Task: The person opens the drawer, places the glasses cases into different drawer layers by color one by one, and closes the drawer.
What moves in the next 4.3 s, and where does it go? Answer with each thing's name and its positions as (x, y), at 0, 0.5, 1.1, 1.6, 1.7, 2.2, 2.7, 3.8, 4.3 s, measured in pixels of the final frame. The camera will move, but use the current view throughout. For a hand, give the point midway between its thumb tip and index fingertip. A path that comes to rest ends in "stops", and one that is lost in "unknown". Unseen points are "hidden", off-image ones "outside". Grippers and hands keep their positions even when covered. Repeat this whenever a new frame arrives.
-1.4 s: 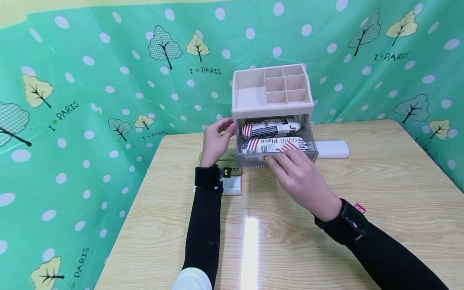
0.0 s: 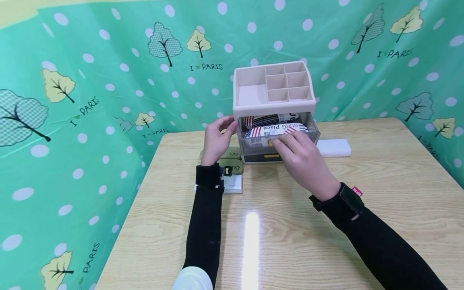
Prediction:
translucent gray drawer with gold handle: (278, 135) (278, 131) (277, 127) (277, 124) (276, 124) (275, 122) stops
right hand: (274, 142) (273, 135) (273, 129) (272, 127) (271, 126) (270, 124) (268, 122) (268, 119) (266, 123)

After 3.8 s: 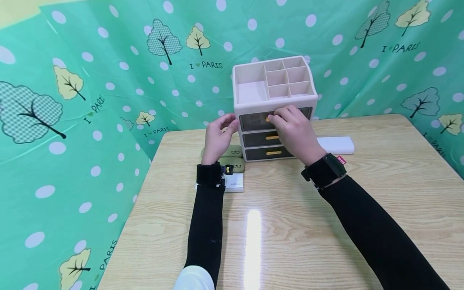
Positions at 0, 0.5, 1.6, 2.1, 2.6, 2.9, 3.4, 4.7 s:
right hand: (269, 118) (267, 122) (278, 134) (274, 139) (272, 137) (272, 137) (273, 137) (275, 148)

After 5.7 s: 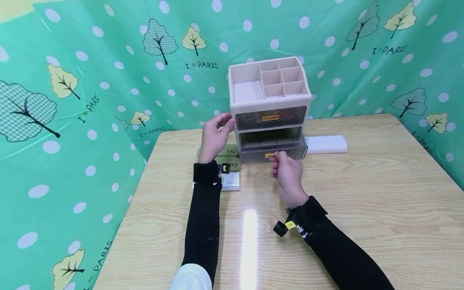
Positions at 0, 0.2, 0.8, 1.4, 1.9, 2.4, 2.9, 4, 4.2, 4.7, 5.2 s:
translucent gray drawer with gold handle: (272, 147) (273, 149) (273, 151) (274, 154) stops
right hand: (272, 156) (273, 158) (275, 165) (276, 169) (277, 172) (276, 172) (267, 179) (297, 140) (308, 128) (328, 107) (318, 111)

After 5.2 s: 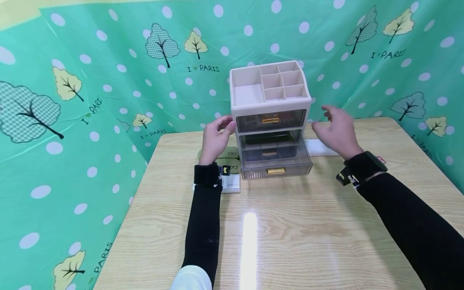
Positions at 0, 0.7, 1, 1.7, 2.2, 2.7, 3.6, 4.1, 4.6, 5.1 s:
white glasses case: (320, 148) (320, 148) (316, 143) (318, 146) (320, 151) (327, 148) (334, 120) (340, 102) (329, 91) (301, 104)
right hand: (318, 114) (309, 138) (309, 145) (317, 151) (326, 157) (331, 153) (336, 121) (342, 103) (335, 92) (309, 102)

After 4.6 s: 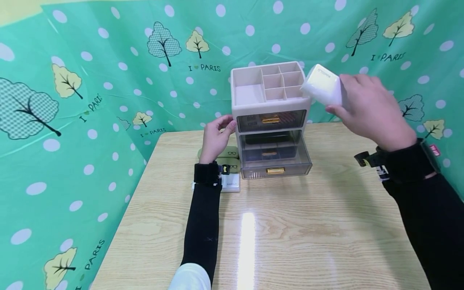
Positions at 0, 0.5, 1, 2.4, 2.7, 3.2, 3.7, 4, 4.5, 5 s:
white glasses case: (332, 91) (307, 102) (282, 122) (272, 157) (272, 158) (273, 158) (273, 153) (272, 149) (271, 145) (271, 144)
right hand: (335, 93) (309, 103) (282, 123) (272, 163) (274, 163) (279, 162) (278, 157) (277, 154) (277, 151) (282, 148)

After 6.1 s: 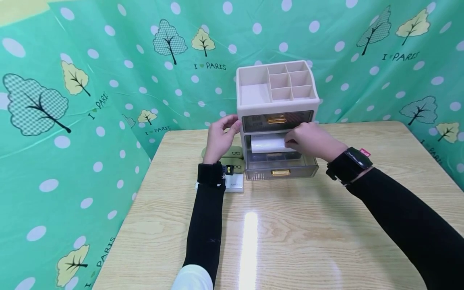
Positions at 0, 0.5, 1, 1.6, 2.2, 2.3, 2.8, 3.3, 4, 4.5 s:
left hand: (239, 119) (239, 118) (238, 119) (238, 119) (240, 118) (239, 119) (239, 118) (239, 119) (229, 158) (222, 182)
right hand: (286, 146) (288, 139) (307, 110) (309, 113) (310, 116) stops

